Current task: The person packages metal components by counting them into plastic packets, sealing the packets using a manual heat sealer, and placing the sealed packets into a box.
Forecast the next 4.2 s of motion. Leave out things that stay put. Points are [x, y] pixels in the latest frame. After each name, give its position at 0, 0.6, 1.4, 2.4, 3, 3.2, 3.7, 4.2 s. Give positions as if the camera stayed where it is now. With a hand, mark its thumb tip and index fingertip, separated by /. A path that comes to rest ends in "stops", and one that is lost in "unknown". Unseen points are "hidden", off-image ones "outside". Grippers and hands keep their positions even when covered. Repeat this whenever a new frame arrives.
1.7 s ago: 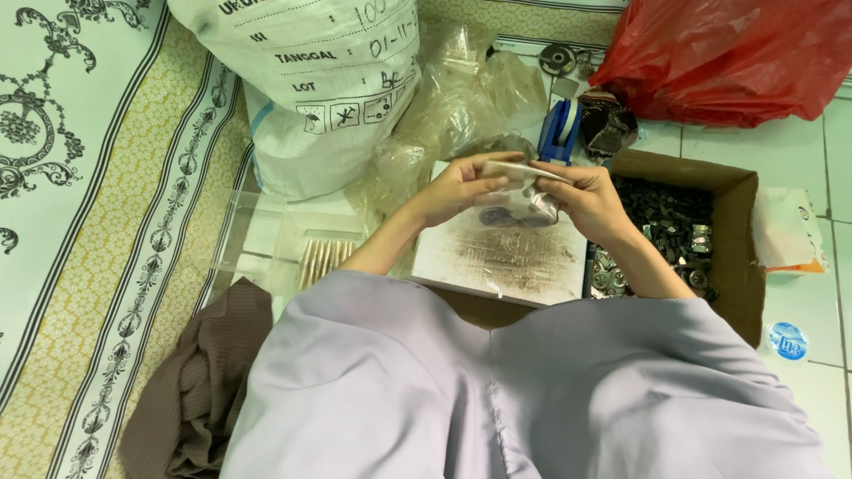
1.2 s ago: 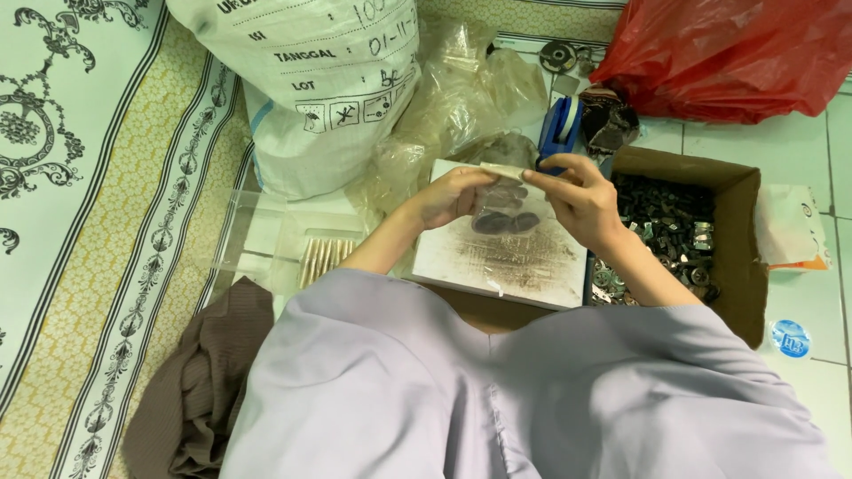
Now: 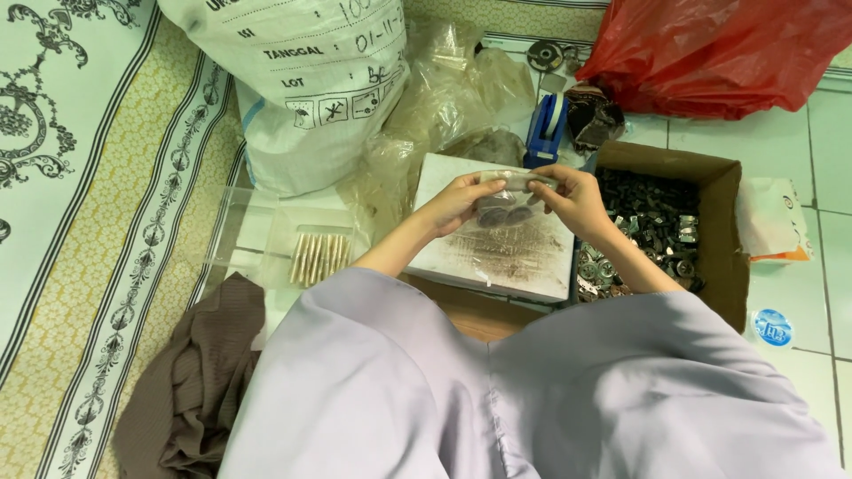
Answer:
clear plastic packet of round metal parts: [506, 198] [521, 183] [517, 167] [515, 164] [508, 168] [506, 169] [503, 168] [506, 162]
left hand: [506, 184]/[512, 179] [526, 171]/[529, 168] [522, 146]/[518, 159] [519, 143]/[528, 143] [520, 161]/[522, 157] [515, 159]/[516, 163] [508, 156]/[513, 156] [511, 134]/[517, 146]
right hand: [531, 185]/[527, 174] [548, 174]/[542, 154] [531, 151]/[531, 136] [542, 147]/[531, 145] [524, 163]/[526, 150] [527, 158]/[525, 150] [521, 153]/[520, 144] [527, 146]/[528, 137]

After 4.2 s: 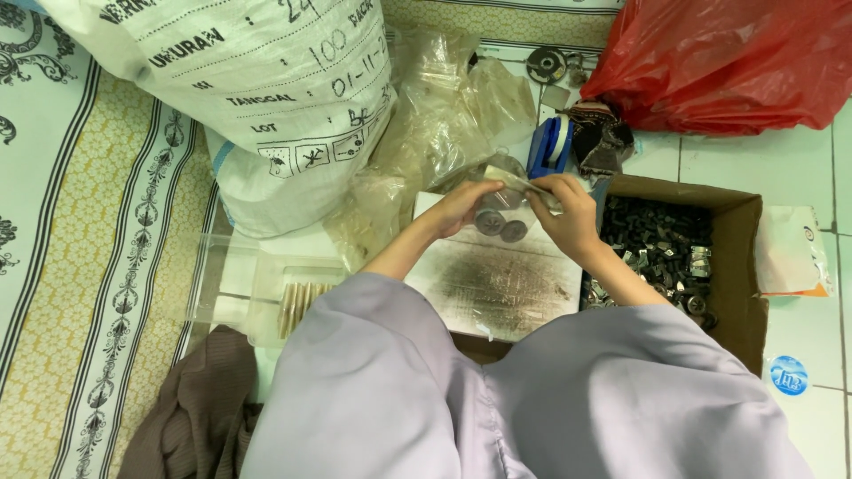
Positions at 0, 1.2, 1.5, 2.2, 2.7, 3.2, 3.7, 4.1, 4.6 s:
clear plastic packet of round metal parts: [506, 208] [510, 205] [505, 201] [500, 195] [481, 177] [465, 161] [465, 158] [470, 160] [471, 166]
left hand: [511, 179]/[517, 188] [510, 183]/[516, 189] [504, 182]/[512, 182] [504, 198]/[502, 188] [485, 179]/[481, 174] [464, 160]/[461, 159] [464, 159]/[462, 156] [468, 160]/[466, 159] [470, 167]/[467, 166]
right hand: [529, 190]/[531, 181] [540, 198]/[534, 181] [532, 198]/[529, 176] [518, 197]/[515, 185] [556, 182]/[564, 179] [553, 184]/[557, 186] [553, 183]/[572, 189] [542, 207]/[557, 208] [544, 210]/[563, 214]

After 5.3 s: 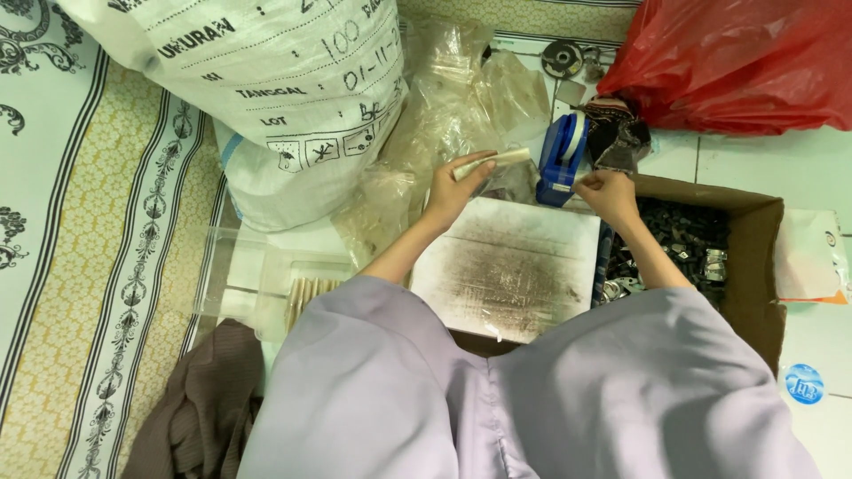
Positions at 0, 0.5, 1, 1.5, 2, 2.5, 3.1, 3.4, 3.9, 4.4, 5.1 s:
clear plastic packet of round metal parts: [493, 164] [515, 181] [513, 179] [517, 178] [525, 176] [530, 182] [538, 181] [532, 182] [526, 180] [506, 182] [370, 222]
left hand: [496, 164]/[497, 155] [520, 167]/[522, 167] [517, 166]/[521, 168] [524, 174]/[524, 168] [525, 168]/[527, 163] [532, 172]/[530, 171] [539, 188]/[535, 174] [544, 195]/[540, 174] [537, 188]/[534, 170] [509, 199]/[502, 178] [359, 230]/[354, 229]
right hand: [575, 186]/[582, 182] [524, 184]/[522, 178] [514, 184]/[516, 182] [513, 180]/[516, 183] [513, 182]/[522, 179] [526, 196]/[561, 154] [547, 186]/[562, 162] [555, 177]/[570, 149] [548, 172]/[540, 175] [516, 186]/[515, 181] [386, 219]/[379, 207]

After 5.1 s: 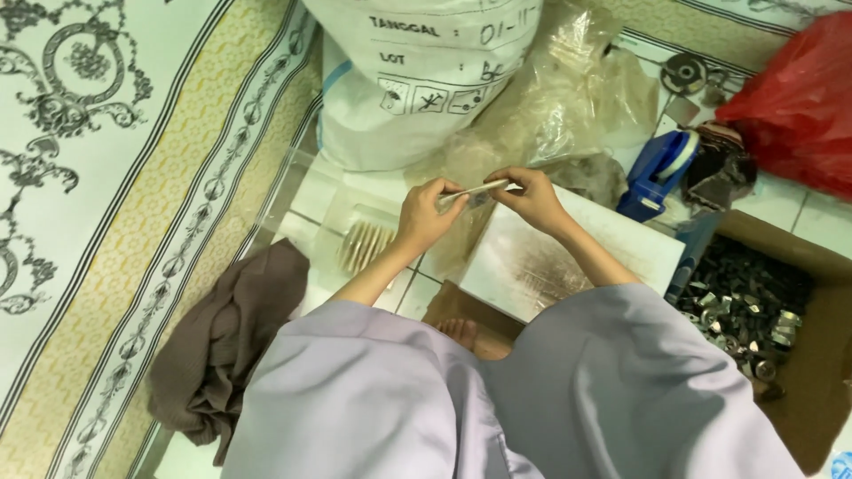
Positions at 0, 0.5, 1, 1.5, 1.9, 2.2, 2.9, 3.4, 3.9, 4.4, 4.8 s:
clear plastic packet of round metal parts: [475, 192] [371, 218] [335, 235] [342, 238] [354, 234] hidden hidden hidden hidden hidden hidden
empty smudged plastic packet: hidden hidden hidden hidden hidden hidden hidden hidden hidden [597, 181] [623, 194]
left hand: [465, 196]/[459, 194] [364, 231]/[355, 233] [331, 252]/[328, 255] [346, 250]/[340, 237] [354, 253]/[342, 231] [392, 209]/[377, 177] [603, 199]/[604, 167] [611, 202]/[600, 196] [610, 216]/[593, 210] [609, 216]/[591, 210] [617, 184]/[636, 154]
right hand: [489, 193]/[486, 179] [382, 210]/[376, 203] [345, 223]/[336, 221] [350, 231]/[341, 225] [361, 237]/[346, 215] [395, 206]/[384, 178] [645, 197]/[650, 183] [624, 192]/[620, 191] [601, 204]/[612, 211] [600, 202]/[617, 201] [624, 179]/[620, 177]

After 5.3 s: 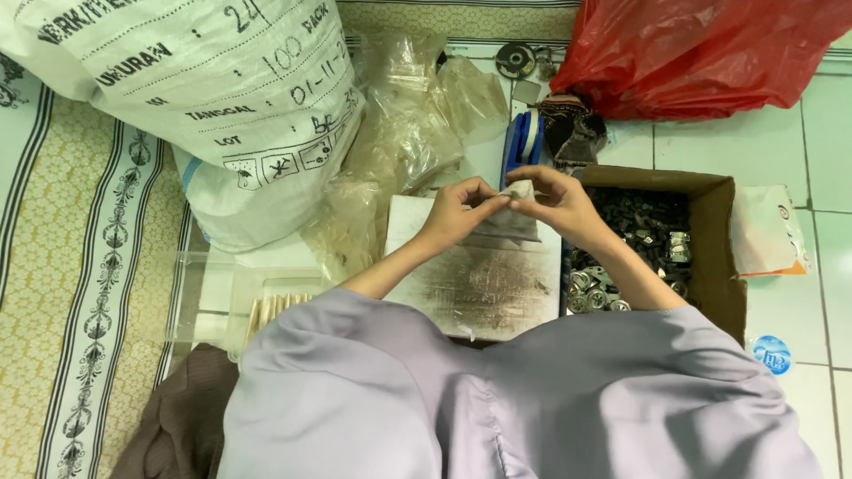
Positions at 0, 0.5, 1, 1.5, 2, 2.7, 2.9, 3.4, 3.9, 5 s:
empty smudged plastic packet: [510, 217] [524, 227] [520, 224] [517, 205] [509, 215] [516, 210] [518, 209] [514, 213] [507, 200] [500, 226]
left hand: [506, 199]/[500, 199] [519, 209]/[511, 210] [511, 198]/[506, 201] [500, 188]/[490, 194] [497, 183]/[515, 186] [509, 185]/[504, 217] [504, 189]/[497, 215] [499, 189]/[498, 213] [483, 174]/[479, 201] [492, 171]/[504, 185]
right hand: [510, 204]/[507, 174] [523, 192]/[518, 197] [522, 191]/[528, 190] [559, 163]/[555, 158] [523, 198]/[520, 175] [518, 208]/[518, 215] [524, 210]/[529, 224] [520, 220]/[525, 204] [521, 242]/[507, 216] [611, 177]/[540, 148]

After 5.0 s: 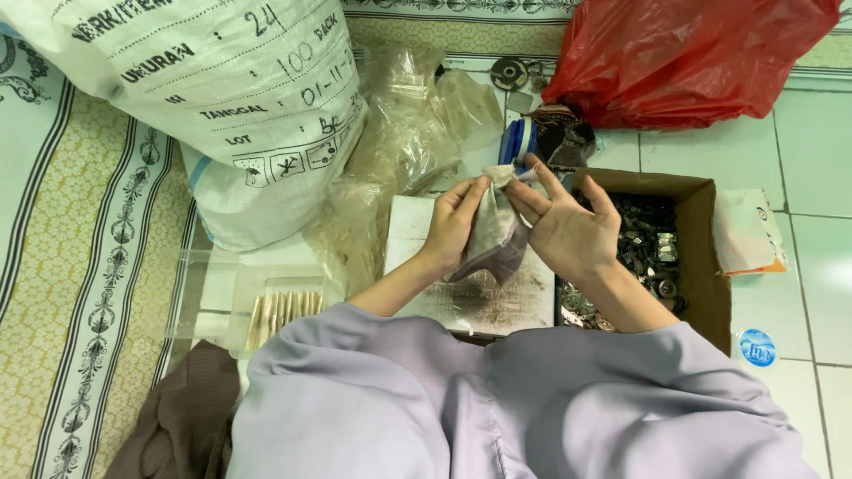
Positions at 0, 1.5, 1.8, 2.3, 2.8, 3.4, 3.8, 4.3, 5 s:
empty smudged plastic packet: [494, 228] [502, 203] [505, 197] [510, 215] [516, 241] [517, 228] [508, 226] [517, 244] [512, 237]
left hand: [486, 175]/[498, 188] [483, 190]/[507, 197] [494, 189]/[509, 191] [501, 202]/[492, 157] [526, 220]/[532, 204] [520, 210]/[524, 196] [510, 194]/[514, 189] [520, 212]/[520, 196] [511, 192]/[509, 199]
right hand: [596, 180]/[530, 154] [622, 179]/[540, 147] [526, 205]/[544, 159] [526, 212]/[519, 200] [527, 219]/[546, 194] [547, 201]/[546, 165] [529, 207]/[521, 211] [537, 194]/[549, 225] [535, 208]/[525, 212]

